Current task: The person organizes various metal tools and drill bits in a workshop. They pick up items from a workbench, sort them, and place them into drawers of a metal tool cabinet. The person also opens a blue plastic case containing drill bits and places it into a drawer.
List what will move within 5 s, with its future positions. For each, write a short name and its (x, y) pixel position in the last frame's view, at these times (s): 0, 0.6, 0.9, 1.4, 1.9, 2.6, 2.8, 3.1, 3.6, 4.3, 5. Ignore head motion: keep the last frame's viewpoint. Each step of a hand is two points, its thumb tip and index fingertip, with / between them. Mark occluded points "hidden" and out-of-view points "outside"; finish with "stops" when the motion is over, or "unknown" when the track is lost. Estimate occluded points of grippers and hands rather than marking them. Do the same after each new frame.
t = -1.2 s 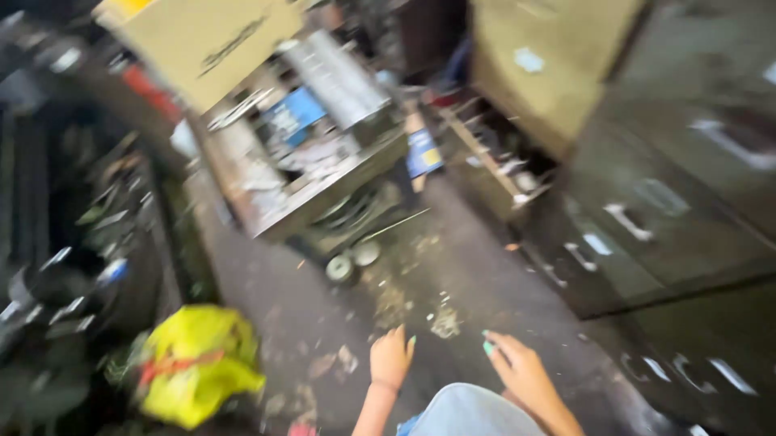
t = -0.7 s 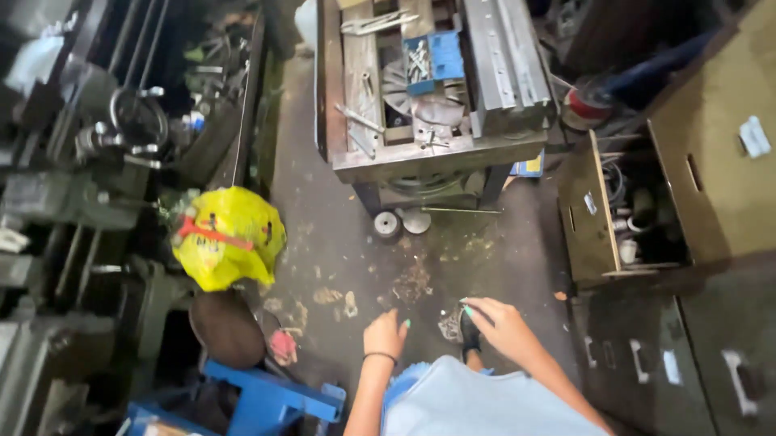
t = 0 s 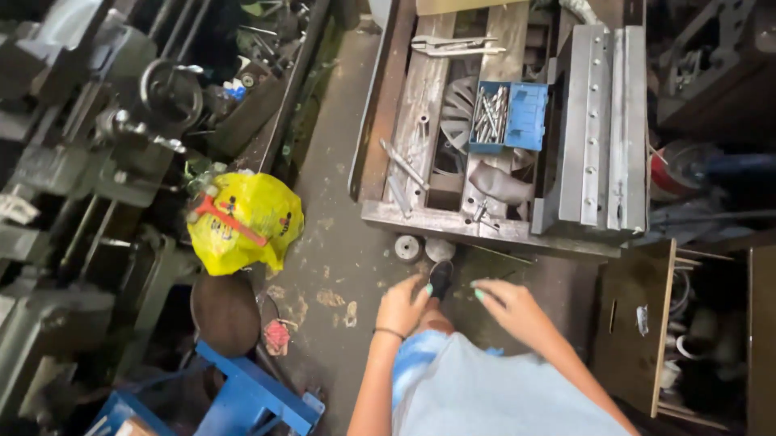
large steel twist drill bit: (404, 163) (404, 163) (404, 153) (508, 177) outside outside outside outside outside outside outside
left hand: (428, 289)/(422, 276) (389, 152)/(386, 149) (390, 161)/(389, 161) (505, 164)/(499, 151) outside outside outside outside outside outside outside
right hand: (483, 294)/(474, 283) (411, 173)/(415, 166) (409, 166)/(415, 164) (498, 201)/(497, 201) outside outside outside outside outside outside outside

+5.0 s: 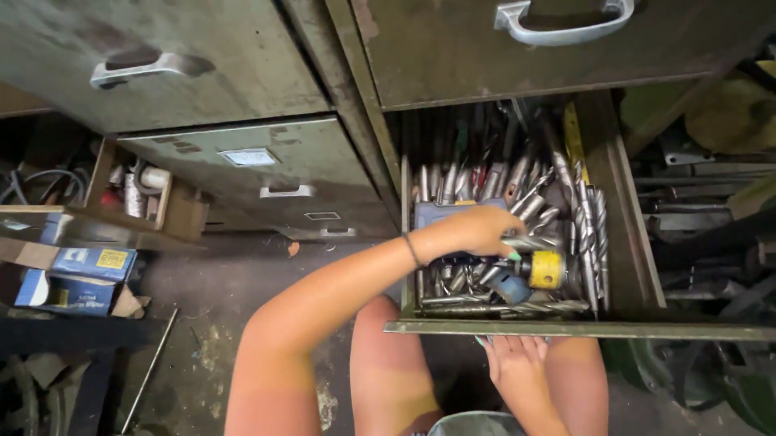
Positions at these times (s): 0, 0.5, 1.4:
large steel twist drill bit: (509, 242) (561, 230) (542, 220)
olive-green metal cabinet drawer: (533, 332) (544, 334) (538, 302)
left hand: (514, 253)/(529, 234) (570, 227)/(568, 218) (467, 349)/(452, 307)
right hand: (482, 341)/(495, 349) (485, 345)/(493, 340) (692, 271)/(771, 219)

